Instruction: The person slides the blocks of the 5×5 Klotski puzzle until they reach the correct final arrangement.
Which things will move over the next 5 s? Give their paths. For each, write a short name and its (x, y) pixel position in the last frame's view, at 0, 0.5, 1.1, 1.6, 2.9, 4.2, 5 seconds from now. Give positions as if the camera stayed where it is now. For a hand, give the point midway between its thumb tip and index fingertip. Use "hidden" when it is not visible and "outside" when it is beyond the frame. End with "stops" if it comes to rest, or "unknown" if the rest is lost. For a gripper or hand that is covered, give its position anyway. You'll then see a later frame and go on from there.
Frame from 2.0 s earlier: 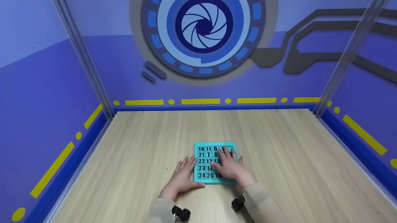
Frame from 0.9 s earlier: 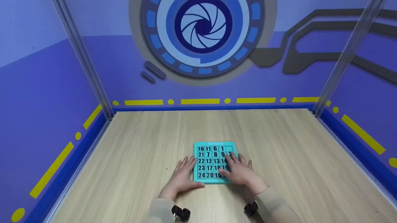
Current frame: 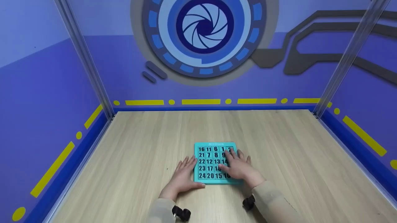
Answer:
right hand: (225, 159) (224, 159) (225, 166) (226, 173) unknown

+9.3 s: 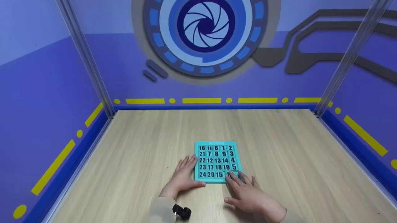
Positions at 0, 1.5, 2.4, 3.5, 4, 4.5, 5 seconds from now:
teal number 15 tile: (219, 175) (220, 175) hidden (227, 175) stops

